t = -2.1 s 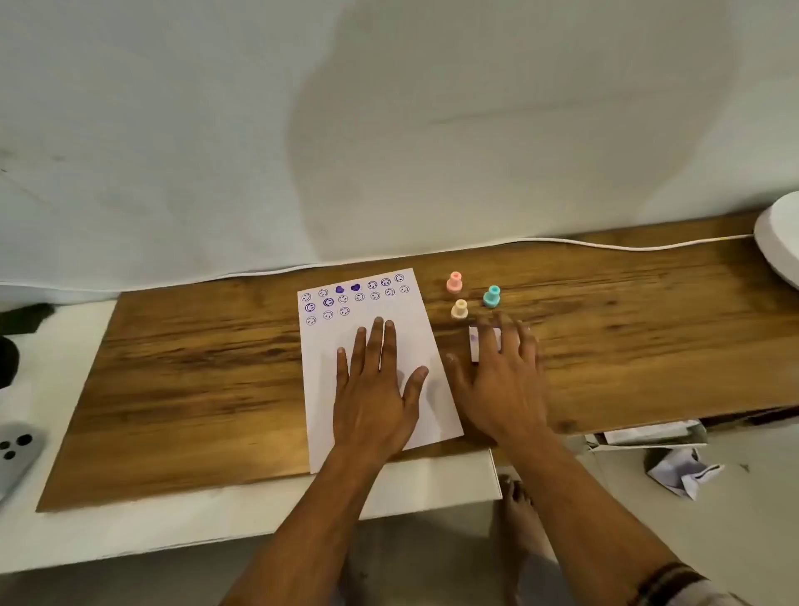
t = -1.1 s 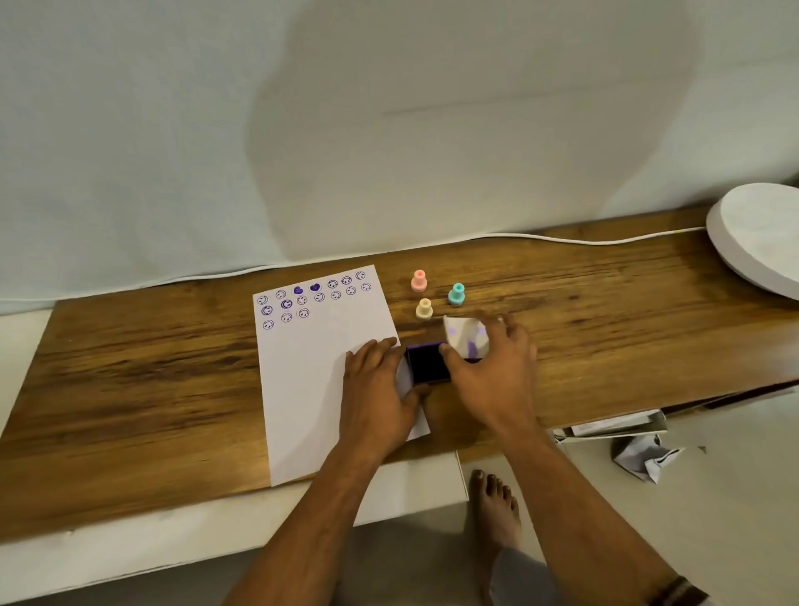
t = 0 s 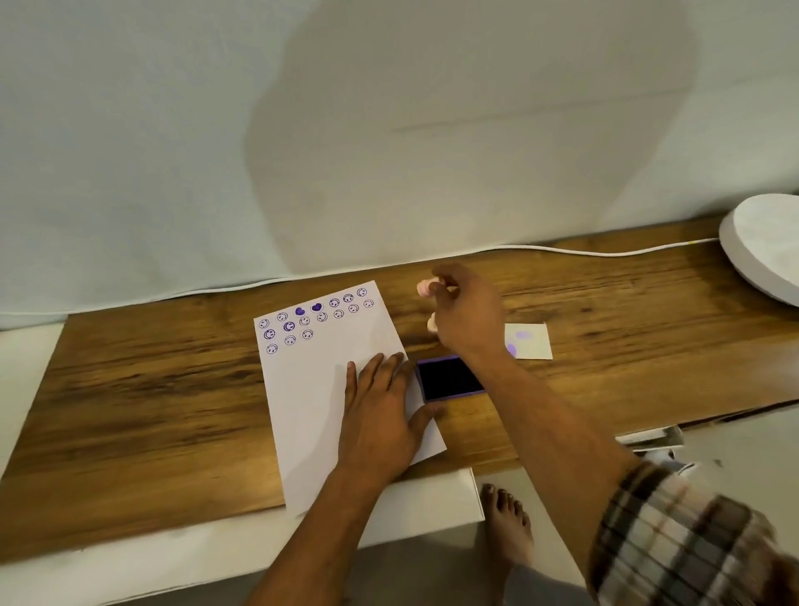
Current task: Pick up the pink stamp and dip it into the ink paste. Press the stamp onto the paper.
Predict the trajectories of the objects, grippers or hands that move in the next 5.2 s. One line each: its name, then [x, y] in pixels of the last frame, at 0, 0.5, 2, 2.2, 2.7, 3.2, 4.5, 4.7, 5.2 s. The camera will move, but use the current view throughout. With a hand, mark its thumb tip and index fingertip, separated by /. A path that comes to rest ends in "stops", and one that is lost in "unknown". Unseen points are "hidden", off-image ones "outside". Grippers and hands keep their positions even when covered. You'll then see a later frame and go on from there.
pink stamp: [427, 287] [422, 365] [433, 363] [431, 369] [426, 372] [423, 372] [311, 335] [311, 339] [335, 324]
small pink stamp cap: hidden [410, 367] [383, 368] [386, 372] [382, 374] [366, 374] [308, 382] stops
left hand: [440, 392]/[410, 351] [418, 375]/[412, 345] [386, 376]/[379, 357] [387, 382]/[380, 361] [381, 385]/[374, 366] [366, 387]/[360, 365] [303, 391]/[307, 374] stops
right hand: [442, 293]/[440, 281] [429, 367]/[427, 348] [434, 372]/[438, 352] [436, 378]/[436, 364] [430, 395]/[420, 357] [427, 390]/[415, 356] [323, 336]/[305, 322] [326, 337]/[307, 326] [317, 328]/[306, 323]

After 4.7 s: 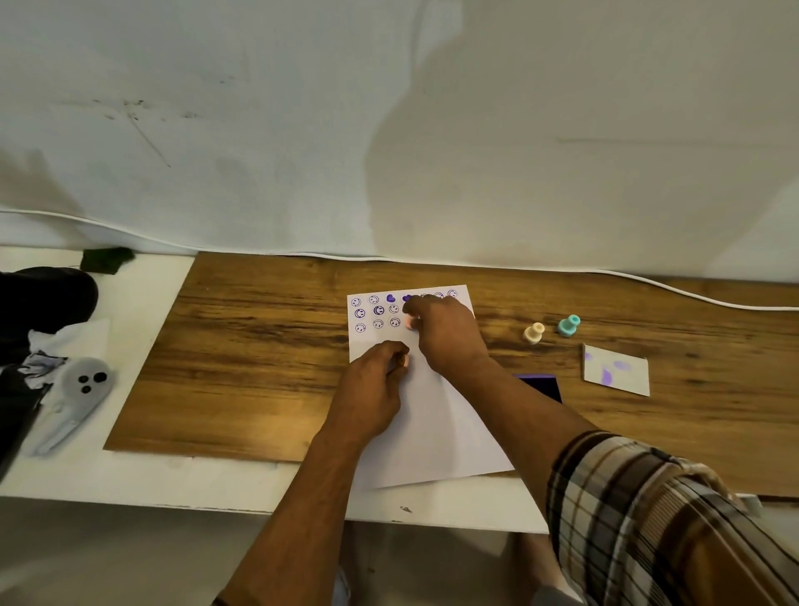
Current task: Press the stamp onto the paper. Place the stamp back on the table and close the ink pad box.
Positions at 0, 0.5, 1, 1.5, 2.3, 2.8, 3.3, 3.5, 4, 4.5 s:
white ink-stained ink pad lid: [615, 370] [615, 370] [615, 370] [615, 370] [615, 370] [615, 370] [615, 370] [615, 370] [613, 367] [583, 387]
pink stamp: [411, 321] [439, 313] [471, 303] [488, 372] [481, 370] [527, 347] [523, 356] stops
small pink stamp cap: [406, 360] [408, 362] [409, 355] [461, 366] [470, 369] hidden hidden hidden hidden hidden
left hand: [401, 368]/[405, 353] [402, 372]/[404, 355] [403, 363]/[408, 348] [459, 373]/[458, 356] [465, 371]/[466, 357] [458, 349]/[478, 356] [463, 379]/[467, 363] [498, 402]/[483, 364] [533, 412]/[506, 363] [535, 413]/[516, 361]
right hand: [427, 323]/[409, 309] [421, 312]/[409, 305] [467, 302]/[479, 292] [489, 381]/[498, 363] [484, 378]/[493, 359] [539, 351]/[546, 337] [527, 361]/[539, 346] [534, 359]/[544, 343] [585, 366]/[650, 357] [543, 388]/[611, 362]

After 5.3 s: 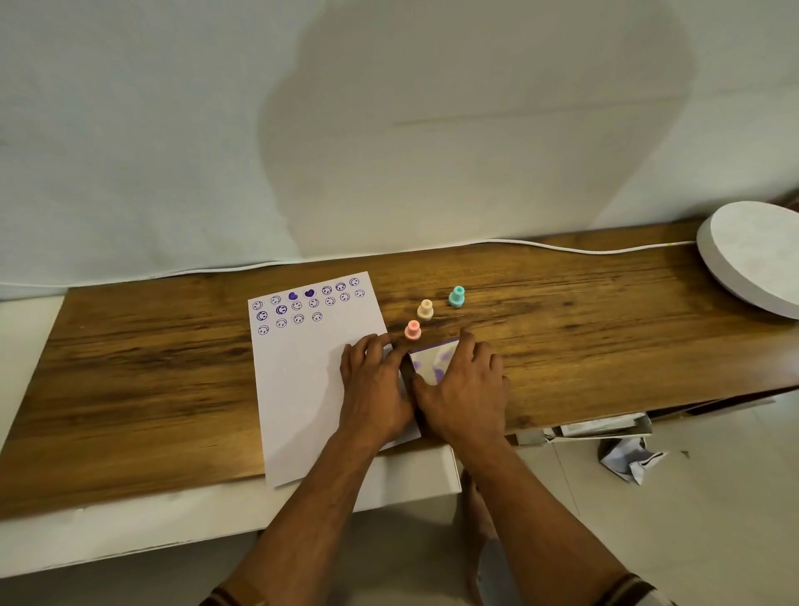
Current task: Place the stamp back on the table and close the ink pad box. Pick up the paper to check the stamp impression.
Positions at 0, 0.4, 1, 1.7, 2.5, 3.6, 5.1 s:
purple ink pad box: [441, 367] [455, 360] [464, 359] stops
white paper sheet with purple stamp marks: [328, 374] [328, 374] [328, 374] [324, 368] [324, 345] [330, 328] [324, 364]
left hand: [419, 380]/[405, 344] [424, 389]/[403, 352] [321, 364]/[270, 332] [285, 351]/[277, 347] [270, 335]/[266, 318] [271, 331]/[265, 316] [270, 371]/[266, 352]
right hand: [410, 366]/[465, 334] [427, 359]/[479, 327] [360, 398]/[368, 361] [360, 400]/[369, 368] [402, 334]/[408, 322] [400, 322]/[408, 315] [376, 358]/[379, 349]

